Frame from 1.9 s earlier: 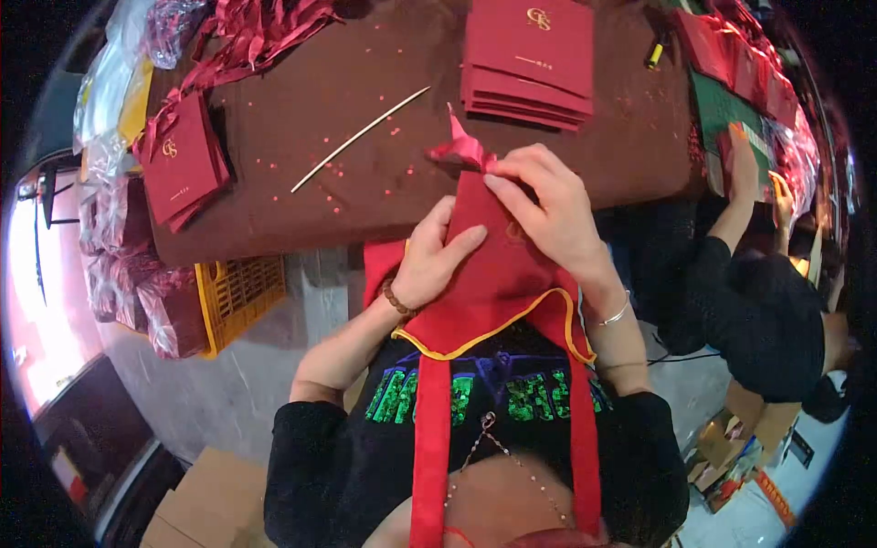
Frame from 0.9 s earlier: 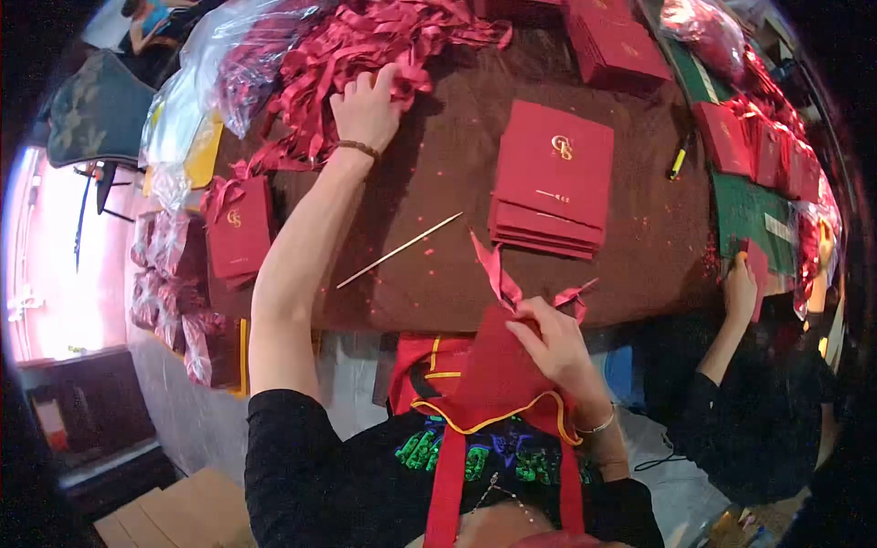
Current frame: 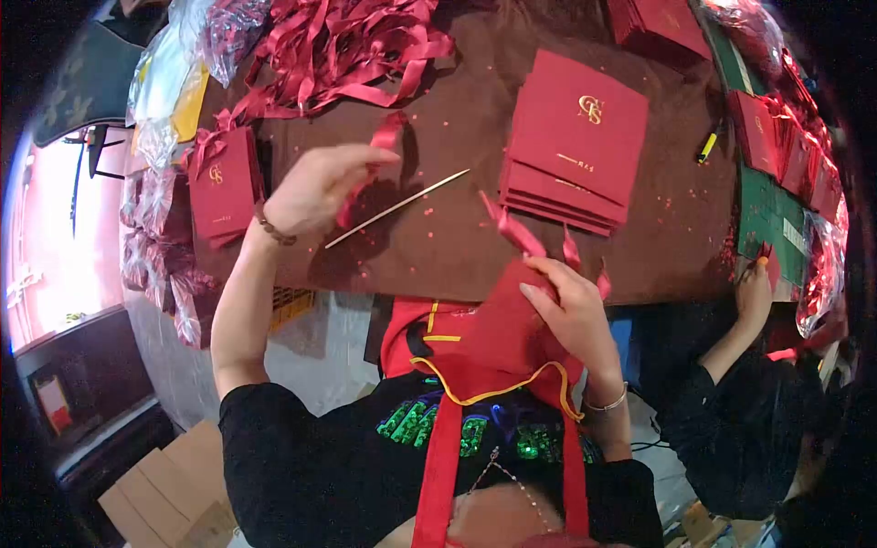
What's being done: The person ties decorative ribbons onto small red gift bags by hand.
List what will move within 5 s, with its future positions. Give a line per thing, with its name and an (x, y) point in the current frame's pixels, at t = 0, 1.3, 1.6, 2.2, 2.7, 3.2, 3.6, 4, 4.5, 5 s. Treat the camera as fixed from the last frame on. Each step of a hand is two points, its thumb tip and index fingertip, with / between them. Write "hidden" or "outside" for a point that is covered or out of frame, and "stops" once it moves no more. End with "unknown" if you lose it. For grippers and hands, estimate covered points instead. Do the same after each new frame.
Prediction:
red gift bag with gold logo: (513, 322) (517, 313) (393, 264) (221, 166) (207, 174) stops
red gift bag with gold logo: (581, 121) (581, 121) (581, 121) (581, 121) (581, 121) (581, 121) (570, 140) (581, 165) (541, 302) (522, 327)
pink-red satin ribbon: (373, 158) (353, 188) (353, 188) (353, 188) (353, 188) (407, 118) (440, 182) (342, 216) (367, 228) (382, 251)
left hand: (366, 169)/(395, 151) (502, 298)/(510, 250) (330, 241)/(326, 194) (187, 179)/(184, 161) (288, 118)/(288, 108) (427, 94)/(428, 93) (478, 139)/(487, 130) (477, 145)/(479, 135) (507, 225)/(512, 213) (505, 286)/(510, 273)
right hand: (529, 290)/(532, 263) (543, 292)/(555, 269) (508, 269)/(524, 223) (478, 278)/(475, 262) (505, 260)/(503, 244) (608, 147)/(617, 119) (561, 126)/(585, 78) (593, 120)/(608, 106) (560, 270)/(561, 251) (541, 289)/(536, 273)

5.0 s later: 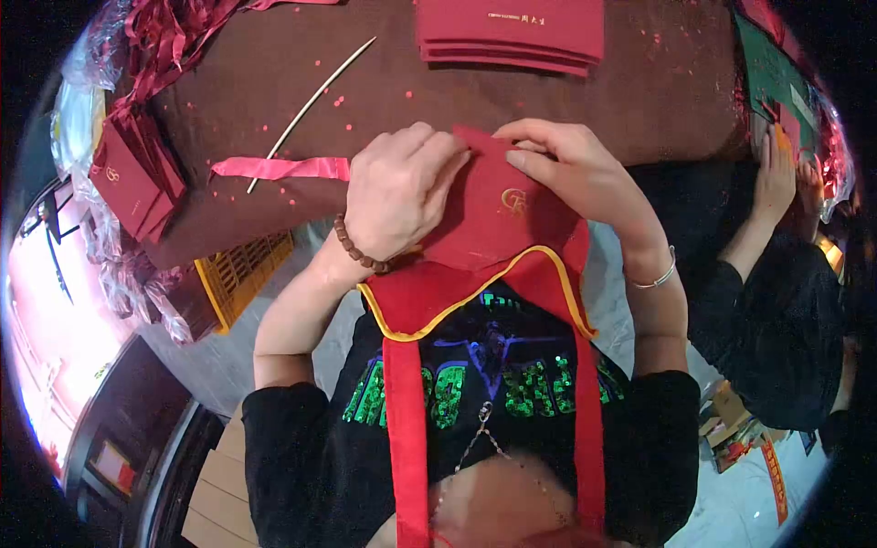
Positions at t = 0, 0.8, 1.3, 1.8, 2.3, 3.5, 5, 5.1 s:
red gift bag with gold logo: (499, 212) (492, 232) (491, 231) (494, 234) (490, 229) (493, 244) (449, 256) (441, 258)
pink-red satin ribbon: (308, 169) (307, 189) (304, 195) (308, 196) (320, 196) (326, 186) (378, 243) (392, 228)
left hand: (458, 162)/(460, 145) (454, 180)/(442, 175) (445, 177)/(432, 179) (460, 186)/(445, 187) (465, 198)/(453, 198) (468, 211)/(464, 200) (451, 191)/(443, 186) (452, 135)/(442, 139)
right hand: (510, 157)/(501, 139) (493, 182)/(474, 168) (494, 188)/(473, 170) (494, 190)/(469, 172) (489, 188)/(467, 169) (494, 192)/(482, 170) (476, 242)/(470, 224) (471, 248)/(465, 229)

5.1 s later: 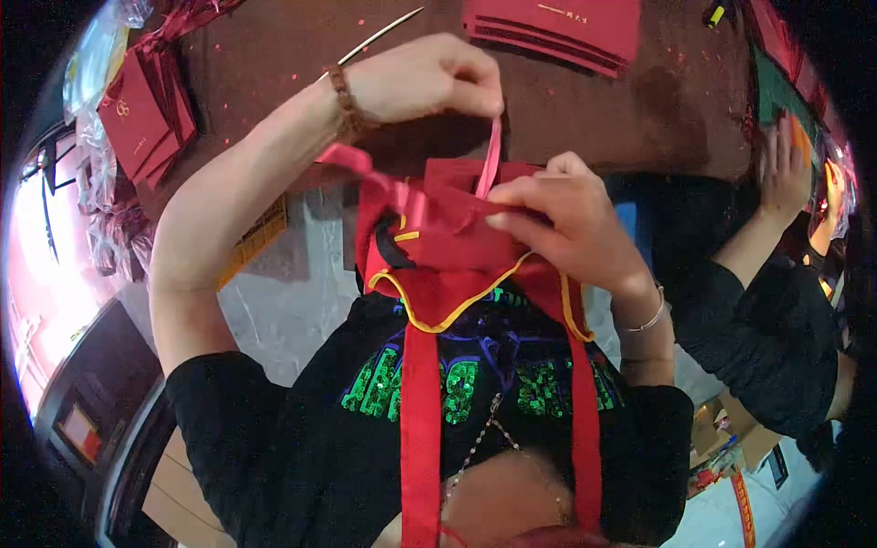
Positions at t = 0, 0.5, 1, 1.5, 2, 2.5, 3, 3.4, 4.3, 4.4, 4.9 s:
red gift bag with gold logo: (466, 230) (491, 218) (506, 220) (484, 213) (479, 211) (481, 209) (495, 224) (501, 218) (510, 225) (515, 225) (497, 236)
pink-red satin ribbon: (408, 201) (464, 179) (467, 185) (394, 186) (393, 127) (429, 161) (496, 148) (505, 144) stops
left hand: (496, 109)/(483, 113) (484, 148)/(477, 144) (463, 192)/(484, 111) (288, 285)/(343, 182) (285, 84)/(314, 9) (412, 87)/(426, 76) (498, 205)/(497, 188) (489, 197)/(504, 181) (508, 180)/(506, 174) (507, 187)/(509, 182) (502, 200)/(496, 183)
right hand: (500, 222)/(497, 201) (535, 198)/(541, 173) (560, 209)/(567, 192) (540, 189)/(544, 175) (532, 184)/(537, 170) (536, 184)/(540, 169) (535, 185)/(536, 168) (540, 183)/(544, 162) (537, 187)/(538, 172) (535, 188)/(535, 171) (524, 209)/(523, 182)

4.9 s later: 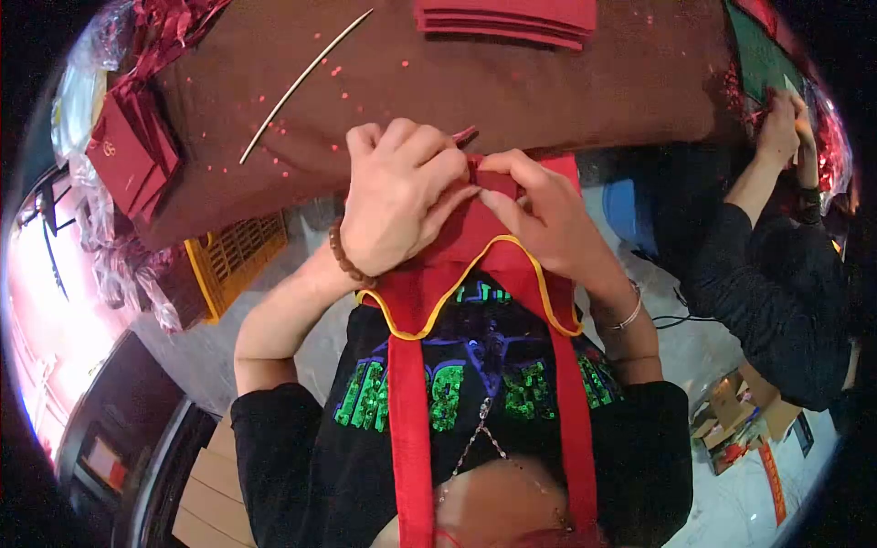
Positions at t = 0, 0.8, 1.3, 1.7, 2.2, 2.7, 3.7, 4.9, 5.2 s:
red gift bag with gold logo: (466, 226) (427, 227) (419, 227) (415, 227) (406, 226) (407, 135) (446, 95) (474, 194) (469, 201)
pink-red satin ribbon: (463, 137) (408, 204) (419, 239) (408, 244) (401, 198) outside (543, 48) (453, 78) (446, 82)
pink-red satin ribbon: hidden hidden hidden hidden hidden hidden hidden (262, 68) (231, 99)
left hand: (467, 189)/(456, 172) (457, 159)/(476, 112) (430, 98)/(426, 60) (464, 118)/(477, 113) (450, 5)/(456, 2) (432, 74)/(456, 57) (396, 92)/(402, 81) (230, 109)/(232, 103) (312, 10)/outside
right hand: (491, 195)/(486, 168) (472, 200)/(476, 167) (473, 205)/(475, 176) (475, 209)/(475, 176) (466, 217)/(465, 182) (530, 82)/(571, 34) (455, 243)/(394, 210) (476, 144)/(479, 132) (472, 148)/(476, 138)

